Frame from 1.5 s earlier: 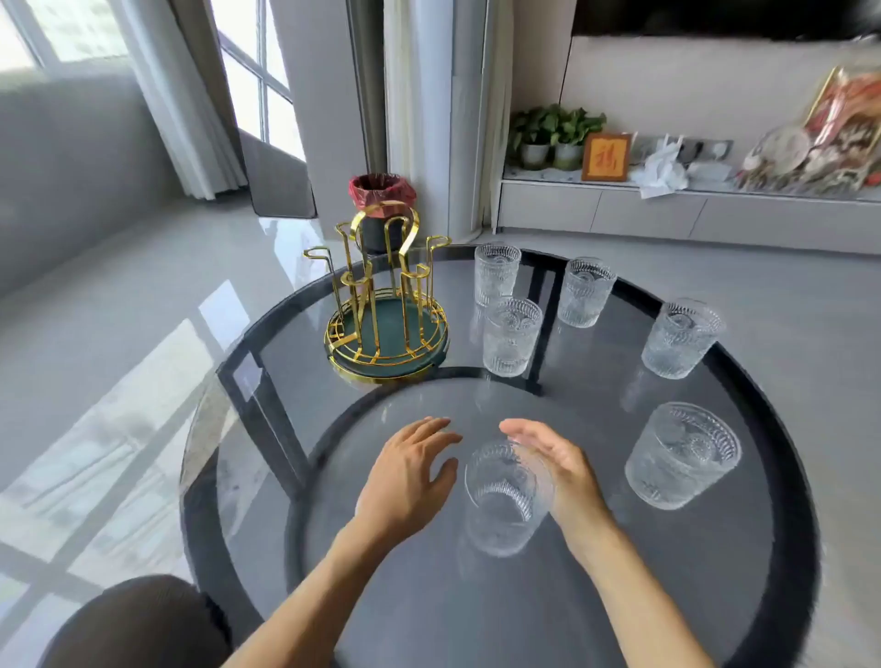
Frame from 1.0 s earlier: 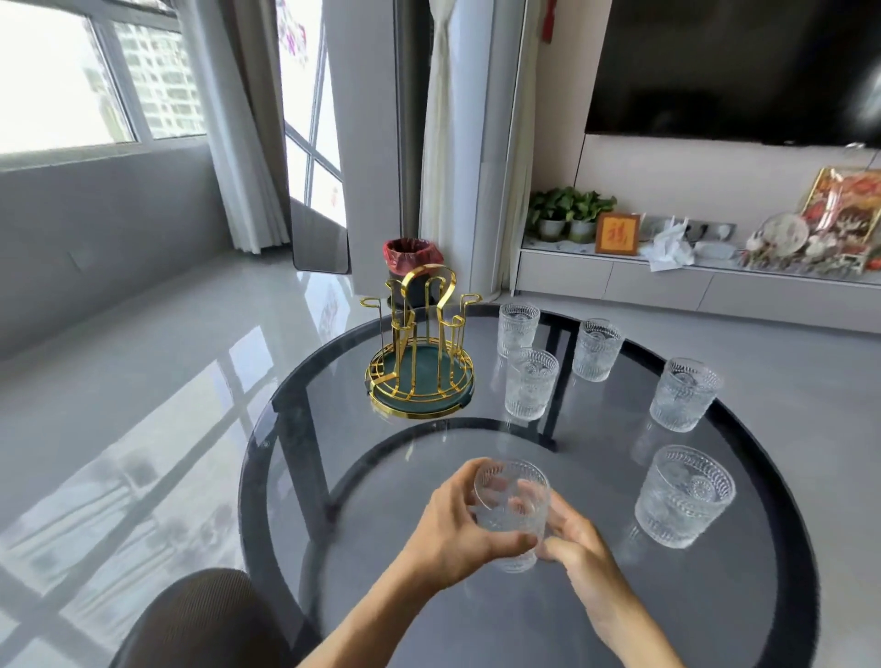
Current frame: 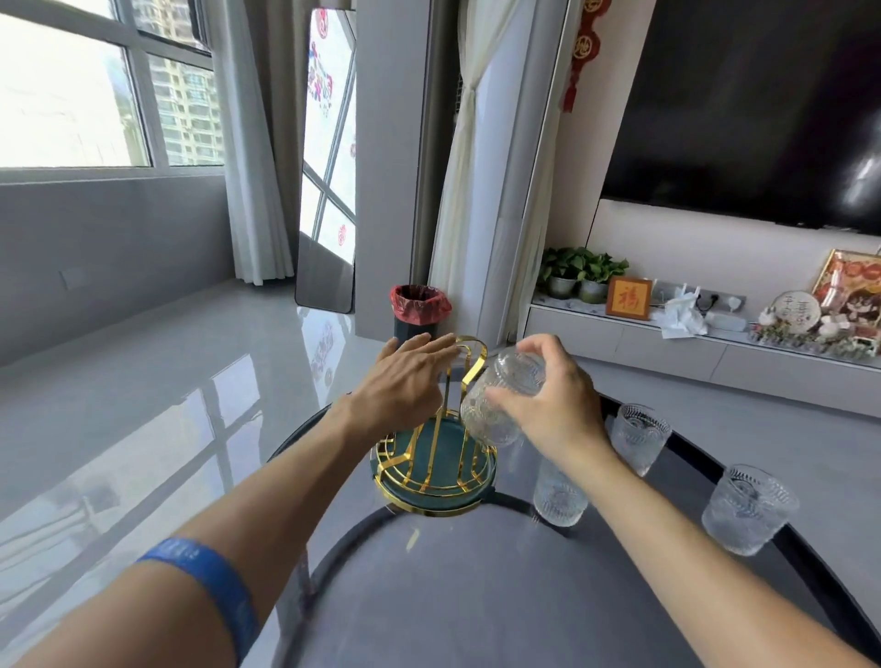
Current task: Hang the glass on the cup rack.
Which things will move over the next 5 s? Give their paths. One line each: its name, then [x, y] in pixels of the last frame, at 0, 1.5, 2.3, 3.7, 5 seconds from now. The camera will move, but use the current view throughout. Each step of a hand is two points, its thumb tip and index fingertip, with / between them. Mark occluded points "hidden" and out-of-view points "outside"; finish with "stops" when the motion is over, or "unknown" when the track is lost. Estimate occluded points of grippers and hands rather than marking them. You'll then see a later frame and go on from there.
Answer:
clear ribbed glass: [501, 395] [487, 442] stops
clear ribbed glass: hidden [753, 664] [595, 376] [507, 393] [507, 393]
clear ribbed glass: [560, 490] [560, 490] [560, 490] [560, 490] [581, 396]
left hand: [425, 377]/[458, 338] outside/[735, 550] [500, 366]/[473, 323] [586, 467]/[579, 404] [551, 370]/[528, 337]
right hand: [484, 393]/[511, 359] [827, 662]/[786, 639] [625, 352]/[633, 355] [618, 506]/[619, 456] [627, 373]/[604, 374]

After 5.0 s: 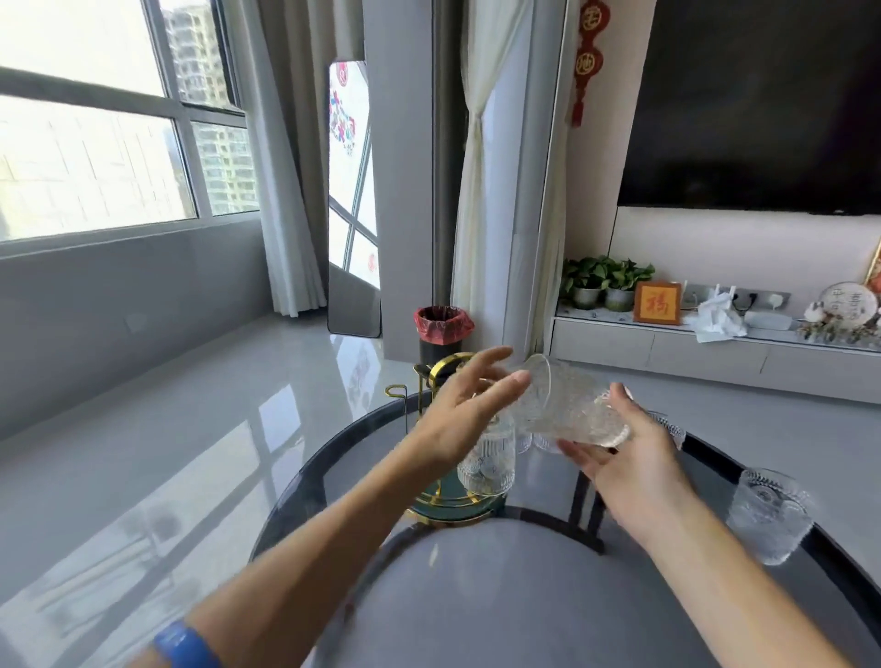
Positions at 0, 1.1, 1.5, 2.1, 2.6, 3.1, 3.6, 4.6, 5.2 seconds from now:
clear ribbed glass: [571, 402] [472, 364] [462, 383] stops
clear ribbed glass: [768, 515] [768, 515] [768, 515] [768, 515] [774, 512] [679, 522] [550, 420] [427, 327] [425, 382]
left hand: [522, 378]/[508, 349] [458, 387]/[453, 345] [457, 386]/[452, 344] [537, 429]/[519, 369] [663, 532]/[646, 458] [641, 537]/[618, 449] [584, 445]/[521, 357] [439, 415]/[420, 361] [441, 416]/[425, 363]
right hand: [602, 378]/[588, 380] [466, 354]/[468, 338] [460, 353]/[464, 368] [608, 423]/[598, 433] [760, 522]/[805, 477] [661, 522]/[691, 490] [580, 421]/[563, 409] [413, 320]/[439, 296] [415, 374]/[415, 365]

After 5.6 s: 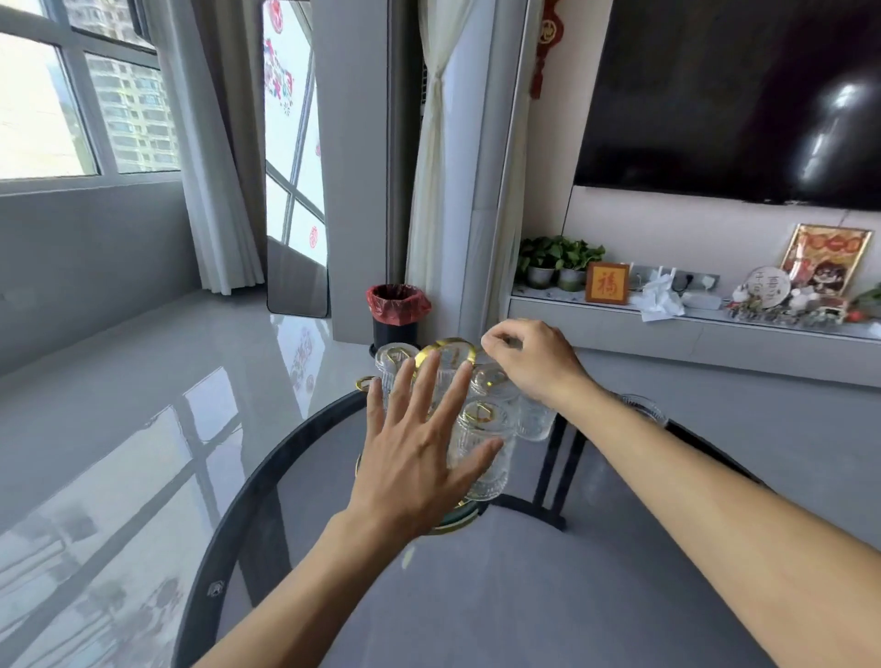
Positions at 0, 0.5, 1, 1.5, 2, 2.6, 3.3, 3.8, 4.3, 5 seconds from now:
clear ribbed glass: [641, 412] [641, 412] [641, 427] [647, 459] [541, 395] [368, 375] [370, 412] stops
clear ribbed glass: [534, 417] [534, 417] [534, 417] [534, 417] [534, 417] [534, 417] [534, 417] [534, 417] [534, 417] [556, 420]
left hand: [506, 437]/[477, 360] [631, 538]/[601, 466] [616, 550]/[581, 495] [601, 548]/[573, 505] [457, 506]/[418, 423] [327, 478]/[282, 411] [351, 475]/[320, 403] [608, 587]/[589, 489] [612, 578]/[583, 508] [606, 573]/[578, 508]
right hand: [493, 340]/[490, 352] [655, 469]/[670, 442] [613, 445]/[661, 421] [625, 462]/[659, 451] [532, 396]/[565, 364] [329, 362]/[365, 321] [353, 405]/[363, 375] [604, 407]/[613, 390] [563, 457]/[591, 424] [538, 423]/[566, 410]

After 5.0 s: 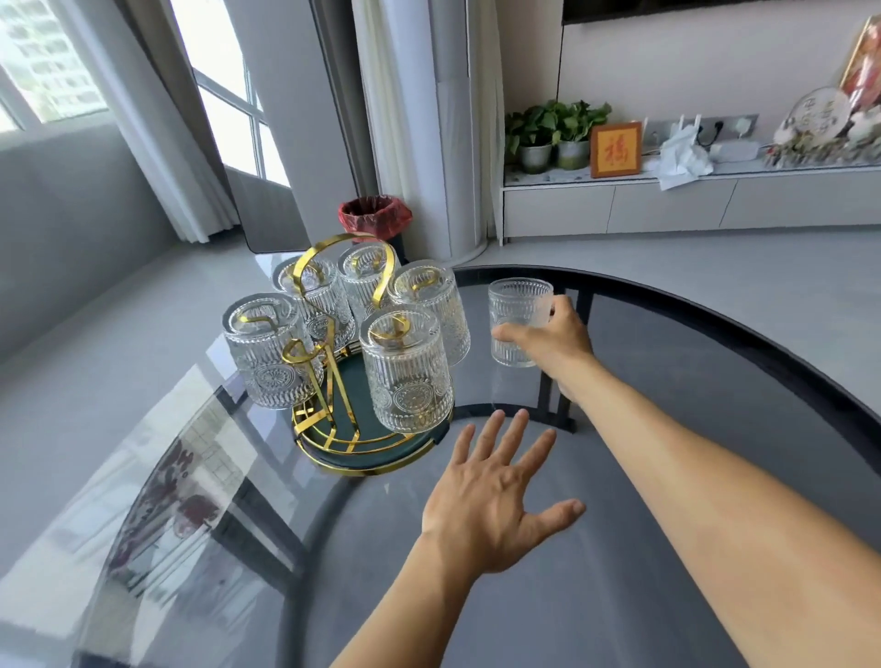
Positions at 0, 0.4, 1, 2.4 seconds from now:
clear ribbed glass: [520, 321] [610, 345] [287, 332] [287, 412]
left hand: [577, 498]/[549, 423] [563, 551]/[541, 467] [385, 629]/[360, 520] [372, 628]/[352, 521]
right hand: [495, 329]/[537, 307] [575, 347]/[609, 308] [215, 359]/[356, 275] [306, 420]/[274, 336]

